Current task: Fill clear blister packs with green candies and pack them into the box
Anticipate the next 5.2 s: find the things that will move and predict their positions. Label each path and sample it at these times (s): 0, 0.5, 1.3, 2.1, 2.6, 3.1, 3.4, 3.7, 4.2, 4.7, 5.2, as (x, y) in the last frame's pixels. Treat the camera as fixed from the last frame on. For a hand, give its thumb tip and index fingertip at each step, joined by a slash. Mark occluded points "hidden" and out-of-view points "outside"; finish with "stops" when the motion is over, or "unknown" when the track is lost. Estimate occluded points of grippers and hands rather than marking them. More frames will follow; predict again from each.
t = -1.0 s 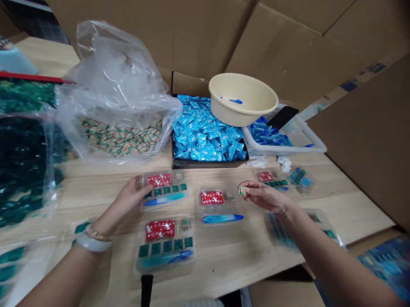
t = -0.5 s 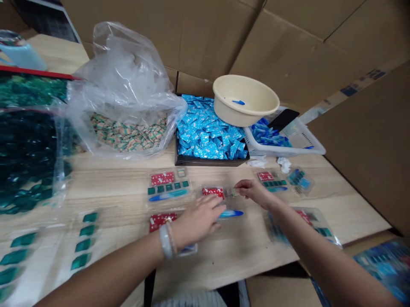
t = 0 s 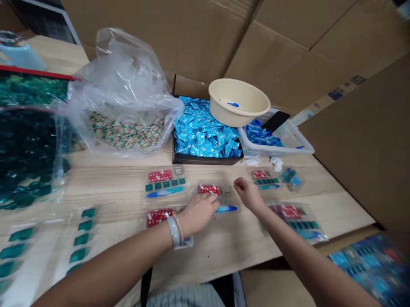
clear blister tray with green candies: (82, 240) (82, 240) (78, 257) (218, 203) (219, 199) (219, 198) (225, 198) (225, 193) (166, 178) (171, 183) (172, 184)
blister tray with red packet and blue tool: (217, 197) (217, 197) (217, 197) (217, 197) (218, 199) (219, 198) (225, 198) (225, 193) (166, 180) (171, 184) (171, 184)
small wrapped candy: (225, 189) (225, 189) (225, 189) (227, 190) (228, 191) (229, 191) (239, 188) (239, 181) (181, 165) (184, 172) (186, 172)
small wrapped candy: hidden hidden hidden hidden hidden hidden hidden hidden (231, 178) (232, 192) (245, 196)
right hand: (235, 187)/(233, 188) (228, 183)/(226, 186) (102, 273)/(80, 269) (246, 202)/(240, 197) (237, 196)/(231, 193) (236, 196)/(230, 194) (250, 188)/(242, 186) (246, 184)/(242, 183) (228, 174)/(231, 173) (234, 192)/(234, 191) (247, 196)/(247, 195)

